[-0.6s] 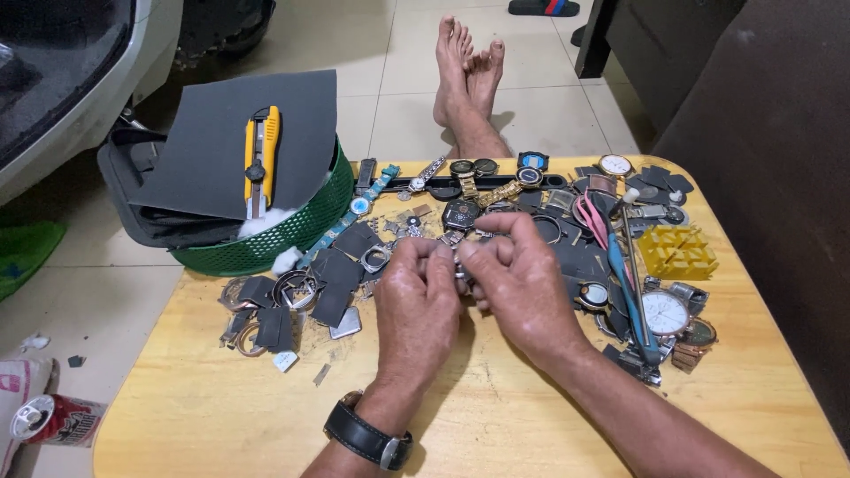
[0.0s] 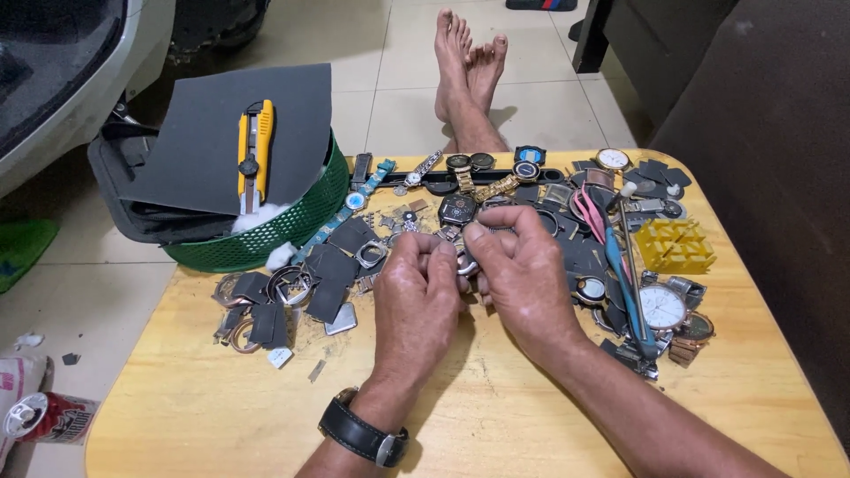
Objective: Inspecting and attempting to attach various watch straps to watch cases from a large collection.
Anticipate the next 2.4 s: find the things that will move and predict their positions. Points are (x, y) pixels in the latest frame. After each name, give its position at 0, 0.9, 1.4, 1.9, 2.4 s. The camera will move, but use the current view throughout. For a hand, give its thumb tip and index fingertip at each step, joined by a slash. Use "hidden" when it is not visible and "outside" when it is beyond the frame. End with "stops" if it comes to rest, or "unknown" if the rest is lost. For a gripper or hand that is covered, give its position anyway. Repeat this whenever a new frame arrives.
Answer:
silver metal-band watch: (465, 262) (466, 263) (473, 268) stops
left hand: (443, 246)/(454, 252) (447, 245)/(455, 257) (450, 249)/(467, 257) (456, 252)/(473, 255) (450, 247)/(457, 237)

